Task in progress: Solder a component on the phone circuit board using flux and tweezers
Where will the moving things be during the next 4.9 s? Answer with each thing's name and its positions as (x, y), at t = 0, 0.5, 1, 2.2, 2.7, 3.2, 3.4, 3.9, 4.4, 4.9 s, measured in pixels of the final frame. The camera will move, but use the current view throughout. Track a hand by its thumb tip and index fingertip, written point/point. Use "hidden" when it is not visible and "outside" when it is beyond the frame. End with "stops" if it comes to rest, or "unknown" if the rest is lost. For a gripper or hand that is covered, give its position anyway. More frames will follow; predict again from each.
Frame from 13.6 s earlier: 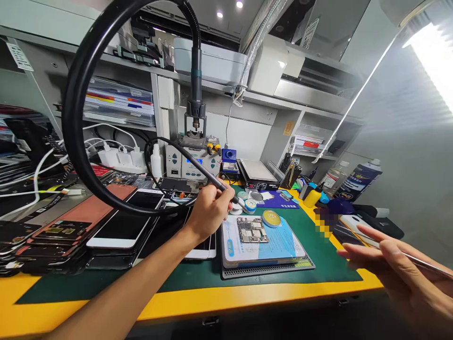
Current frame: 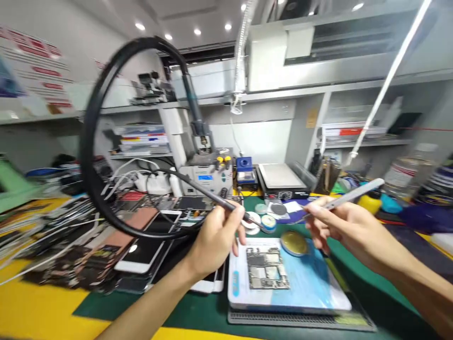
gray soldering iron: (207, 193) (201, 201) (207, 208) hidden hidden (213, 210) (216, 219) (223, 231) (227, 233) (227, 233)
metal tweezers: (340, 200) (336, 202) (333, 205) (327, 205) (320, 210) (318, 211) (319, 211) stops
left hand: (243, 206)/(242, 215) (237, 217)/(239, 220) (239, 221)/(239, 223) unknown
right hand: (308, 209)/(316, 234) (309, 217)/(331, 241) (307, 221)/(309, 231) (305, 222)/(310, 234) (304, 221)/(311, 234) (301, 222)/(315, 239) (303, 228)/(312, 242) (303, 228)/(306, 240) (304, 229)/(311, 242) (303, 228)/(310, 242)

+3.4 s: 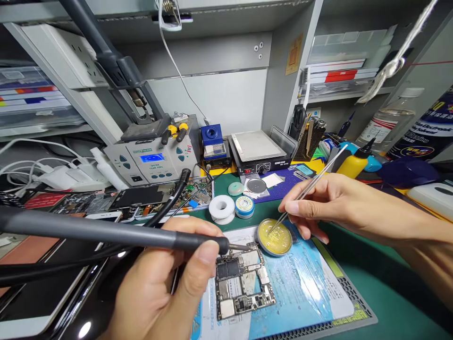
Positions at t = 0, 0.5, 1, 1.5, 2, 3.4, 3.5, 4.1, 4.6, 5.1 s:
gray soldering iron: (134, 235) (149, 256) (155, 261) (157, 260) (158, 260) (163, 270) (162, 270) stops
left hand: (212, 242)/(215, 233) (224, 248)/(236, 238) (227, 252)/(241, 243) (228, 251)/(242, 240) (227, 253)/(241, 245) (231, 255)/(246, 249) (230, 254)/(245, 248) (229, 256)/(241, 250) stops

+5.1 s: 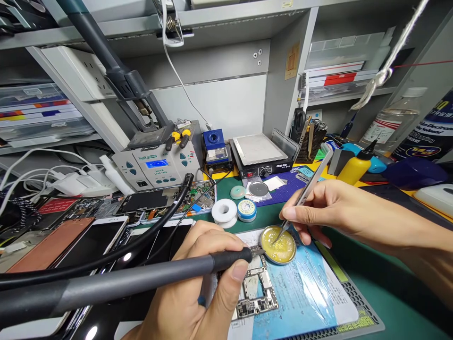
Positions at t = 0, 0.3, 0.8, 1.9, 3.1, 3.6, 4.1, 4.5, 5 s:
right hand: (283, 221)/(297, 237) (285, 221)/(302, 238) (284, 220)/(295, 230) (288, 222)/(293, 228) (286, 221)/(300, 235) (287, 219)/(298, 231) (288, 222)/(297, 234) (287, 221)/(299, 234) (286, 218)/(302, 234)

